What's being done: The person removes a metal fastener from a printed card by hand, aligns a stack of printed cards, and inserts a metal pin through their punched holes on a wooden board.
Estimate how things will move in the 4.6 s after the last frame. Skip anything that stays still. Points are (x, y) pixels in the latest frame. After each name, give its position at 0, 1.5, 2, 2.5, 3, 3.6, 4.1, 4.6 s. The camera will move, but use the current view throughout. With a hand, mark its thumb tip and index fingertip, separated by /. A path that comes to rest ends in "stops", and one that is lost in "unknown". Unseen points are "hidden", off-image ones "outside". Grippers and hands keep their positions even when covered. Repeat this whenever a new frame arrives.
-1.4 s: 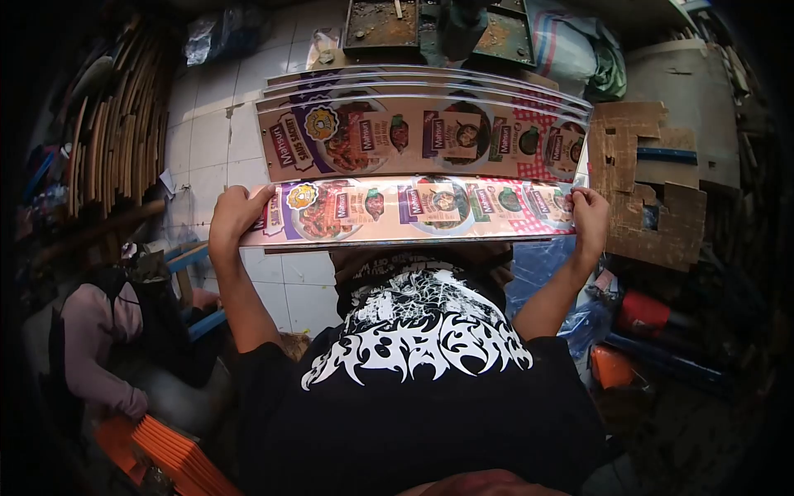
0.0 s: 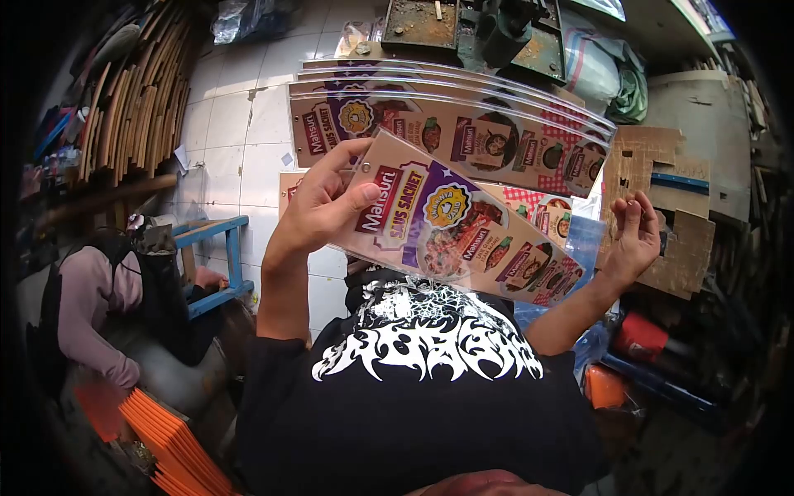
printed sauce card in clear plastic: (465, 233) (451, 262) (453, 272) (465, 253) (465, 256) (458, 262) stops
left hand: (373, 184)/(375, 144) (439, 255)/(461, 208) (437, 261)/(461, 217) (417, 232)/(422, 205) (411, 221)/(413, 195) (404, 200)/(413, 202) (412, 207)/(412, 207) (412, 202)/(410, 205)
right hand: (632, 202)/(635, 194) (482, 233)/(471, 220) (476, 242)/(470, 228) (497, 267)/(497, 253) (482, 253)/(480, 241) stops

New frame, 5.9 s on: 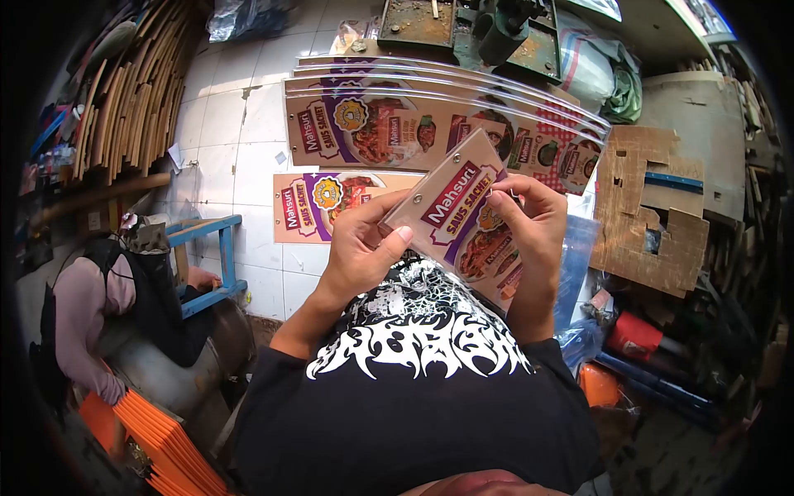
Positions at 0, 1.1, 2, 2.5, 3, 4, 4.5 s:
printed sauce card in clear plastic: (481, 242) (467, 212) (470, 211) (470, 208) (473, 210) (480, 233) (479, 230)
small metal pin: hidden hidden (437, 247) (439, 243) (439, 243) (418, 256) (423, 259)
left hand: (410, 230)/(419, 193) (421, 268)/(415, 216) (415, 253)/(417, 220) (412, 243)/(416, 218) (412, 255)/(418, 214) (394, 260)/(420, 234) (397, 259)/(411, 246)
right hand: (491, 195)/(492, 188) (432, 235)/(438, 221) (432, 241)/(437, 229) (432, 237)/(439, 227) (435, 235)/(441, 225) (442, 278)/(433, 253) (428, 262)/(433, 254)

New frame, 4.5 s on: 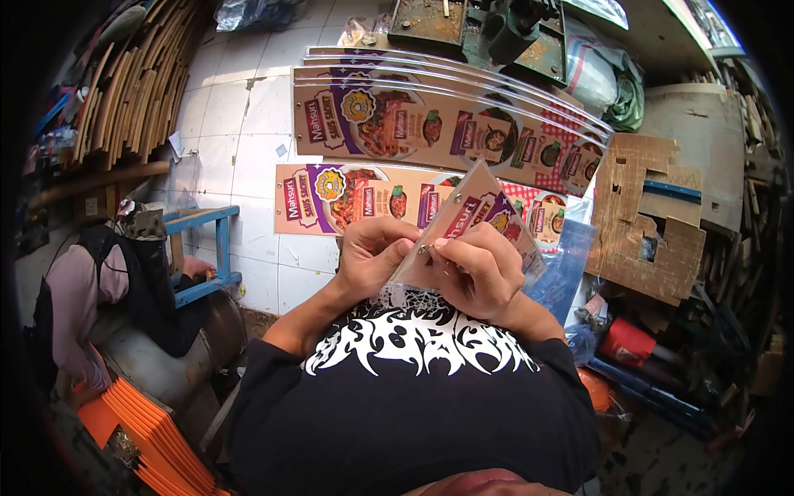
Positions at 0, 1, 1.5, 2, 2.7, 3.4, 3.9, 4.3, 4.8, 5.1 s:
printed sauce card in clear plastic: (486, 221) (471, 224) (475, 208) (474, 210) (478, 232) (474, 289) (457, 312) (449, 313) stops
small metal pin: (429, 247) (431, 242) (432, 240) (417, 238) hidden hidden (445, 257) (439, 258) stops
left hand: (403, 247)/(417, 235) (393, 256)/(419, 212) (406, 251)/(416, 221) (406, 251)/(417, 215) (405, 239)/(407, 227) (419, 232)/(417, 218) (402, 262)/(402, 237) stops
right hand: (433, 251)/(441, 242) (450, 247)/(459, 237) (433, 237)/(438, 229) (434, 245)/(432, 227) (508, 202)/(508, 198) (548, 328)/(540, 320) (429, 258)/(434, 252) (425, 255)/(430, 249) stops

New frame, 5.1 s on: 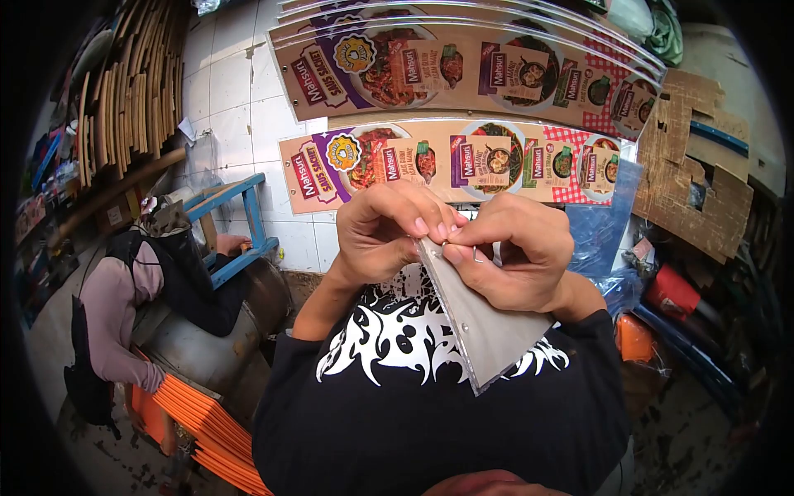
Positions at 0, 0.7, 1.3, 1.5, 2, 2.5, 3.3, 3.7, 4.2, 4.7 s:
printed sauce card in clear plastic: (484, 325) (488, 317) (513, 176) (494, 177) (515, 157) (519, 161) (523, 170) (516, 176) (508, 163) (496, 185)
small metal pin: (469, 249) (476, 235) (638, 167) (507, 172) (438, 171) (430, 180) (423, 199) (431, 209) (525, 161) (489, 183)
left hand: (420, 259)/(418, 230) (422, 249)/(426, 220) (405, 175)/(393, 138) (413, 183)/(390, 142) (359, 174)/(372, 154) (376, 182)/(404, 162) (394, 195)/(408, 190) (387, 200)/(396, 200) (401, 194)/(409, 203) (352, 154)/(347, 131)
right hand: (452, 245)/(458, 239) (454, 241)/(461, 231) (629, 167)/(646, 153) (508, 177)/(517, 153) (449, 186)/(454, 173) (446, 196)/(447, 187) (441, 206)/(437, 206) (442, 214)/(444, 206) (519, 168)/(523, 154) (489, 186)/(483, 170)

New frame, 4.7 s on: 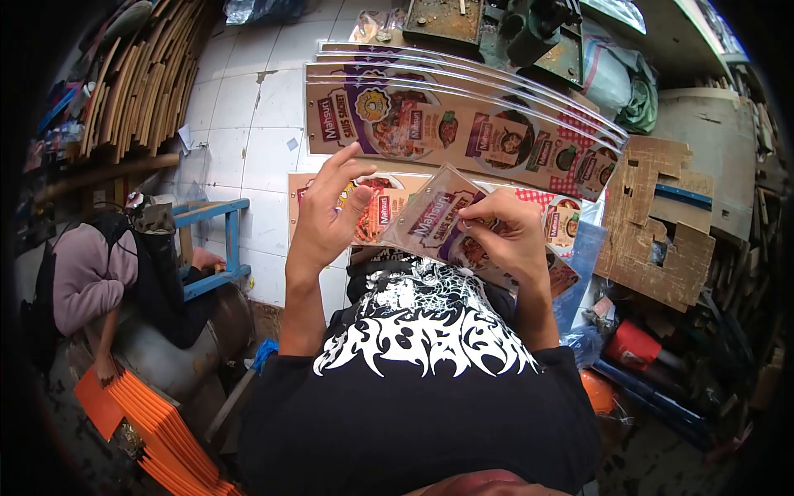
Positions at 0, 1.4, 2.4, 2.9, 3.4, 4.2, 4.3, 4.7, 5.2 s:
printed sauce card in clear plastic: (469, 236) (480, 129) (501, 150) (477, 145) stops
printed sauce card in clear plastic: (403, 196) (403, 196) (403, 196) (481, 258) (469, 309) (496, 393) (505, 410) (533, 372) (524, 295)
small metal pin: (469, 223) (477, 199) (605, 214) hidden hidden (558, 219) (559, 223) (500, 249) (498, 240)
left hand: (368, 186)/(364, 167) (333, 96)/(313, 91) (328, 107)/(302, 101) (290, 187)/(284, 182) (298, 205)/(296, 178) (402, 212)/(420, 156) (414, 227)/(431, 176) (468, 295)/(483, 234) (462, 280)/(474, 209)
right hand: (468, 226)/(466, 213) (489, 205)/(493, 195) (619, 212)/(617, 206) (582, 219)/(577, 218) (593, 243)/(588, 242) (556, 222)/(566, 206) (558, 226)/(571, 210) (507, 249)/(516, 242) (496, 233)/(507, 226)

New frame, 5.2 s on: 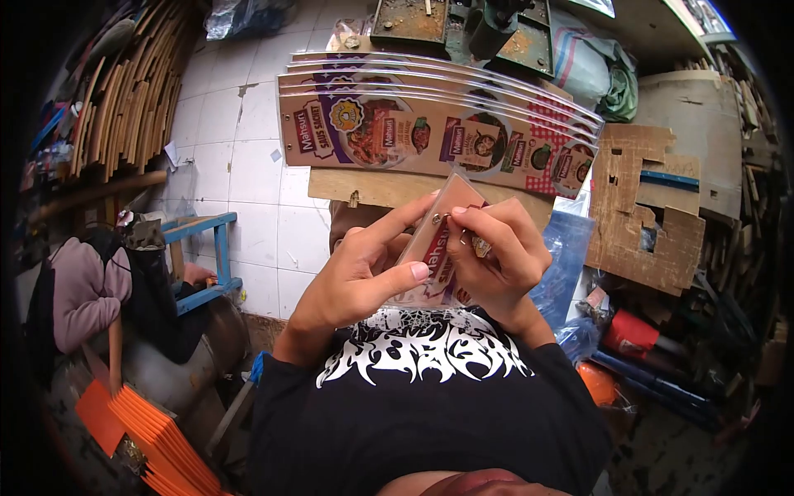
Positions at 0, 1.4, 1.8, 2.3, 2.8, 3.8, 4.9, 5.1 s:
printed sauce card in clear plastic: (444, 260) (448, 258) (449, 258) (460, 238) (473, 218) (472, 194) (438, 177) (432, 142)
small metal pin: (457, 226) (436, 226) (429, 222) (463, 203) (494, 186) (427, 224) hidden hidden
left hand: (422, 268)/(433, 198) (414, 265)/(416, 207) (413, 270)/(421, 201) (390, 232)/(403, 183) (397, 213)/(396, 186) (418, 250)/(405, 194) (264, 199)/(269, 183) (277, 186)/(276, 173)
right hand: (456, 220)/(462, 211) (445, 230)/(442, 214) (445, 231)/(438, 214) (479, 234)/(476, 223) (482, 190)/(489, 180) (430, 220)/(430, 208) (611, 208)/(613, 205) (575, 189)/(577, 186)

